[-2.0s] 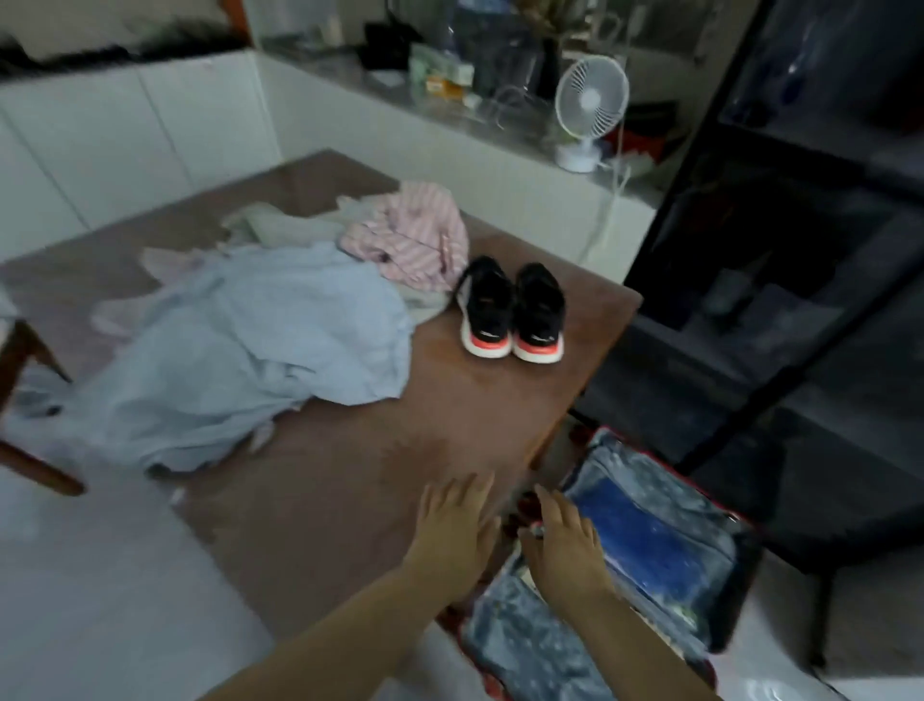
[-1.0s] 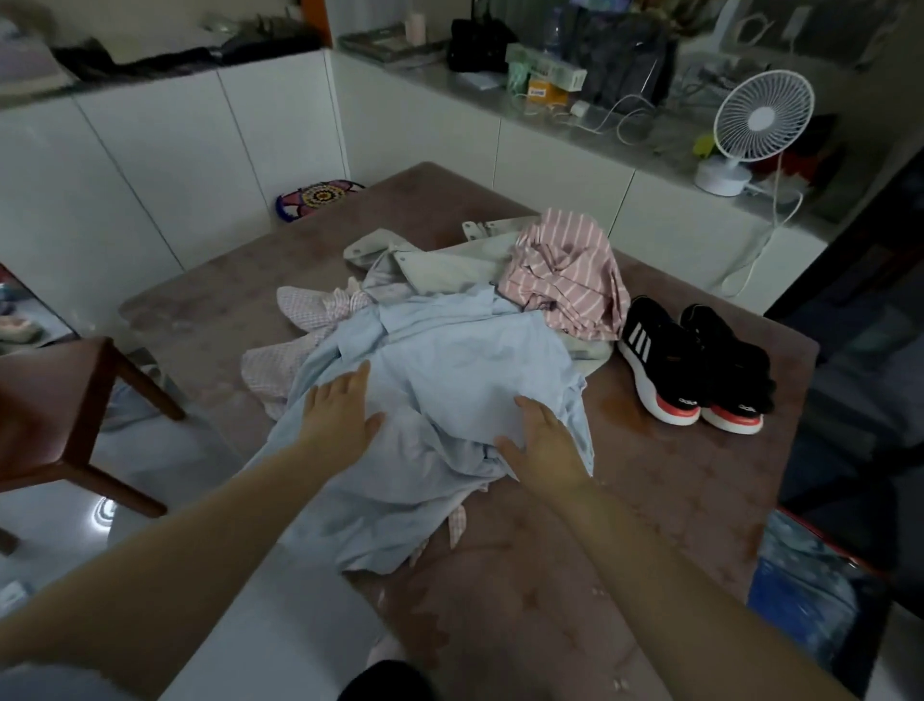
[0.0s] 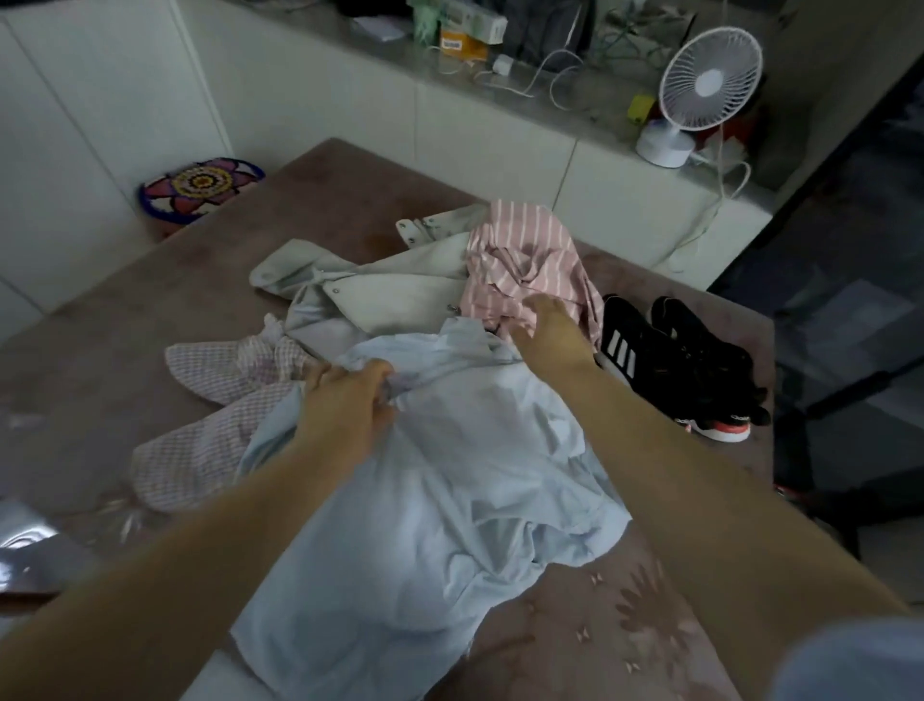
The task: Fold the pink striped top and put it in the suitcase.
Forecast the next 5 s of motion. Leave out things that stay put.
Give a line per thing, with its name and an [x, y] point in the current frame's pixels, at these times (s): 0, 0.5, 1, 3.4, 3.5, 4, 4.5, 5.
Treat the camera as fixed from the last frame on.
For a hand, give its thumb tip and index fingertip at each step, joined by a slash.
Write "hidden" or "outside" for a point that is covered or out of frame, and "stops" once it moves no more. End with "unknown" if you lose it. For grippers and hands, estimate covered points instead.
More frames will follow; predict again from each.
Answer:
pink striped top: [528, 270] [578, 269] [768, 435] [524, 459] [525, 472] [498, 488] [527, 511] [517, 505]
left hand: [392, 398]/[385, 364] [474, 363]/[433, 300] [694, 427]/[691, 439] [460, 394]/[448, 338] [499, 513]/[516, 447] [475, 547]/[484, 535] [568, 506]/[570, 474] [595, 468]/[586, 454]
right hand: [513, 323]/[523, 300] [678, 192]/[672, 208] outside [532, 647]/[496, 584] [490, 680]/[453, 626] [641, 570]/[636, 548] [601, 650]/[600, 642] [667, 541]/[703, 550]

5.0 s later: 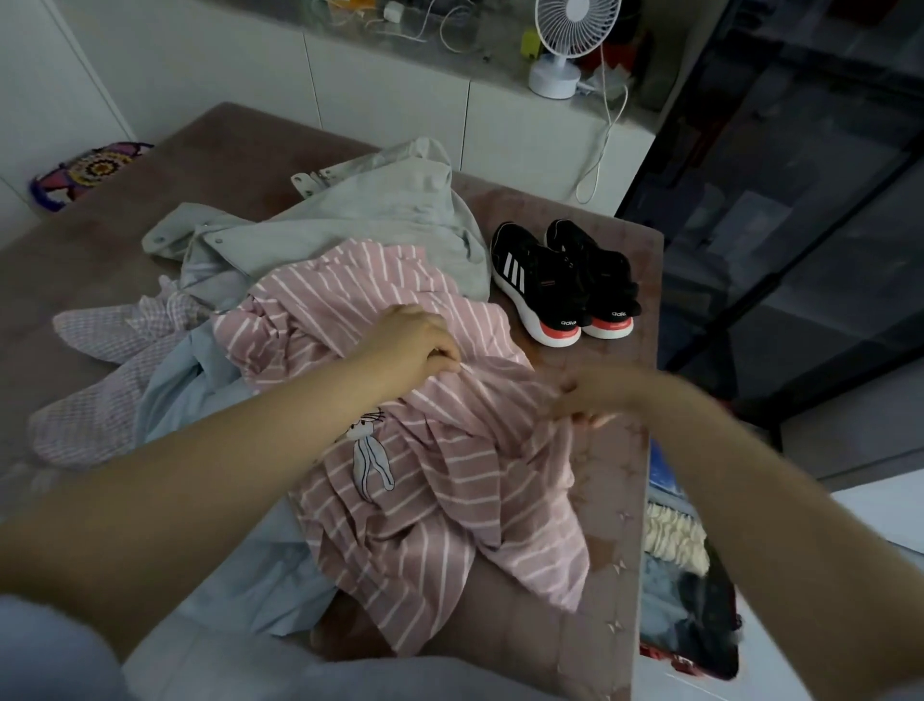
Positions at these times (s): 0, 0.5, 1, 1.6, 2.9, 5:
pink striped top: [426, 419] [444, 386] [410, 400] [455, 426] [408, 298] [448, 505]
left hand: [465, 359]/[462, 351] [447, 208]/[452, 160] [386, 659]/[405, 607] [366, 529]/[366, 518] [318, 402]/[323, 374] [302, 379]/[313, 343]
right hand: [536, 414]/[563, 414] [563, 209]/[573, 159] [566, 488]/[573, 469] [657, 496]/[656, 437] [504, 384]/[515, 332] [549, 458]/[543, 444]

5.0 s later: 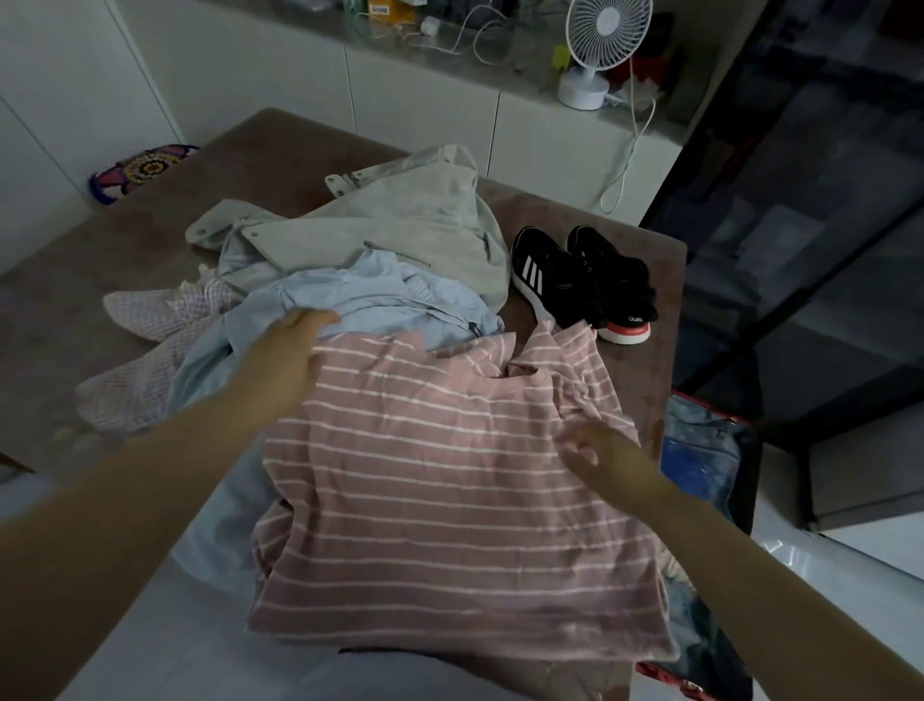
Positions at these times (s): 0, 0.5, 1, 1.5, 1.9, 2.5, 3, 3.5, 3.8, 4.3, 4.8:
pink striped top: [455, 491] [453, 485] [448, 500] [457, 505] [443, 474] [451, 471] [458, 459] [458, 424] [461, 429] [461, 430] [459, 484]
left hand: [324, 363]/[337, 330] [313, 376]/[319, 348] [303, 345]/[310, 338] [315, 475]/[348, 454] [316, 422]/[349, 416] [353, 359]/[370, 339] [356, 326]/[360, 325] [385, 347]/[376, 324] [348, 560]/[348, 528] unknown
right hand: [557, 453]/[553, 440] [538, 412]/[538, 393] [564, 509]/[533, 473] [460, 385]/[454, 364] [349, 272]/[334, 256] [576, 541]/[549, 472] [610, 417]/[610, 424] [565, 457]/[556, 426] [587, 618]/[559, 561] [677, 580]/[658, 580] [590, 521]/[586, 515]

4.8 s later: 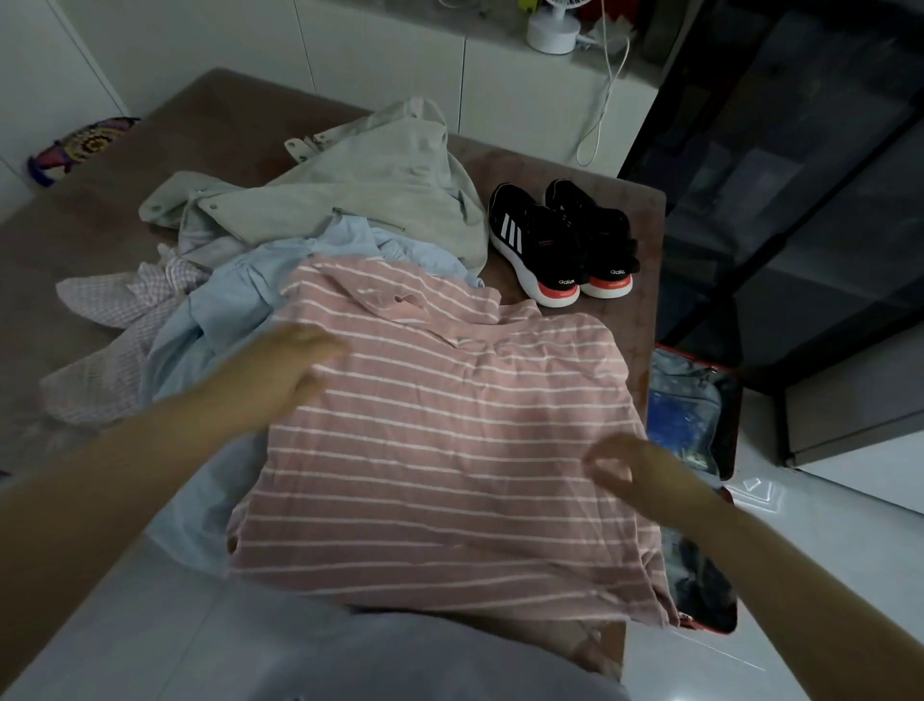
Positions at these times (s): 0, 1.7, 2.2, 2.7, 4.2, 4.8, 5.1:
pink striped top: [450, 448] hidden hidden [495, 375] [470, 432] [400, 391] [393, 401]

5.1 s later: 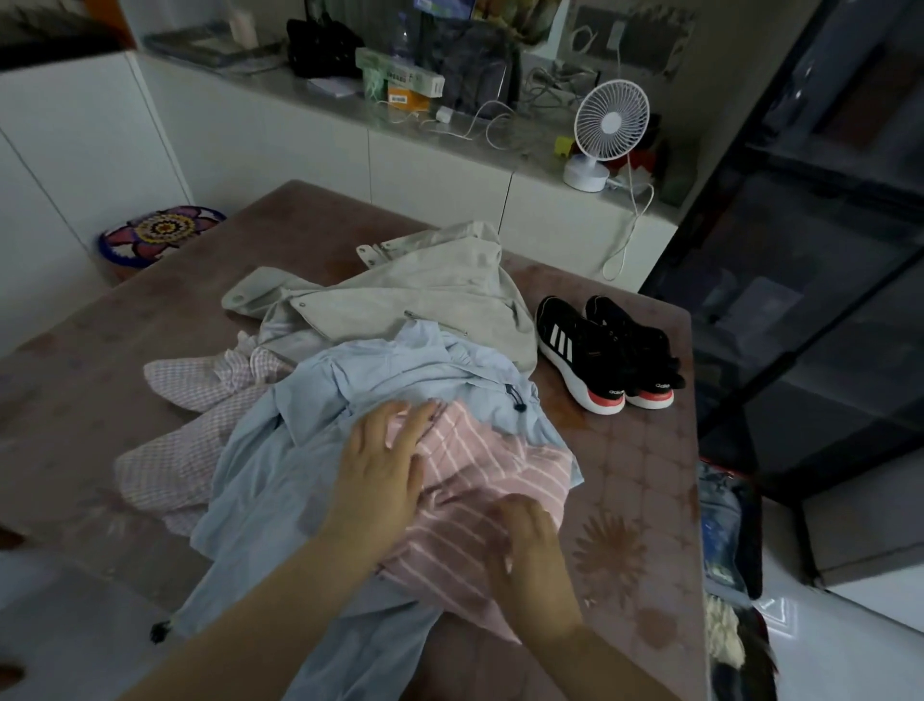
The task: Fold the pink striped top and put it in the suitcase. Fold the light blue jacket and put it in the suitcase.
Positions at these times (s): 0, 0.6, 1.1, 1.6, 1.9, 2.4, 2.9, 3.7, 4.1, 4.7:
pink striped top: [469, 506] [478, 520] [618, 633] [600, 604] [554, 588] [592, 636] outside [657, 647] [630, 633] outside
left hand: [430, 468]/[430, 408] [451, 432]/[439, 424] [520, 484]/[517, 482] [589, 555]/[590, 561] [529, 558]/[499, 512] [577, 610]/[557, 611] outside/[805, 658] [646, 607]/[612, 604] [608, 628]/[609, 603] [832, 643]/[787, 582]
right hand: [498, 525]/[487, 502] [509, 551]/[525, 562] [687, 662]/[713, 670] [596, 686]/[602, 567] outside/[473, 639] [630, 700]/[630, 677] outside [688, 633]/[690, 633] [644, 669]/[637, 638] [789, 613]/[759, 554]

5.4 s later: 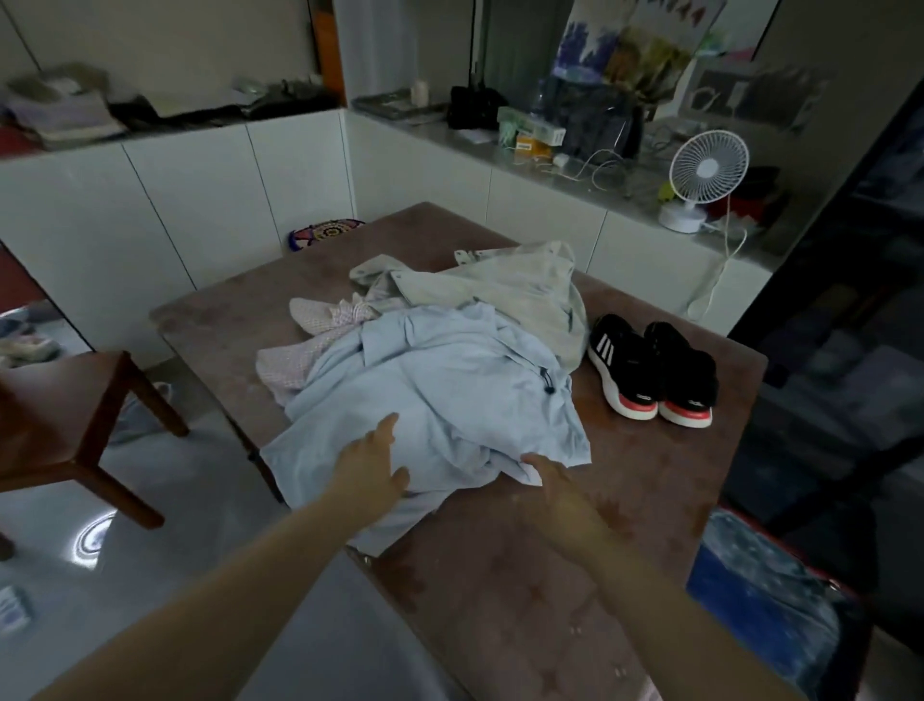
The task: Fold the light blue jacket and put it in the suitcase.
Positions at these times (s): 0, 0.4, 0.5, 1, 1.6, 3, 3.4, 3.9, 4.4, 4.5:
light blue jacket: [430, 405] [430, 405] [433, 412] [416, 400] [479, 463] [495, 381] [501, 386] [498, 395] [476, 380] [474, 378]
left hand: [406, 459]/[390, 404] [381, 393]/[371, 354] [378, 382]/[373, 348] [418, 415]/[430, 421] [405, 381]/[399, 323] [514, 314]/[538, 252] [484, 318]/[487, 284] unknown
right hand: [511, 490]/[519, 449] [481, 443]/[493, 413] [483, 419]/[500, 402] [476, 365]/[448, 353] [575, 629]/[555, 520] [615, 296]/[633, 293] [643, 207]/[652, 204] [542, 348]/[581, 328] [502, 346]/[509, 324] [516, 344]/[514, 341]

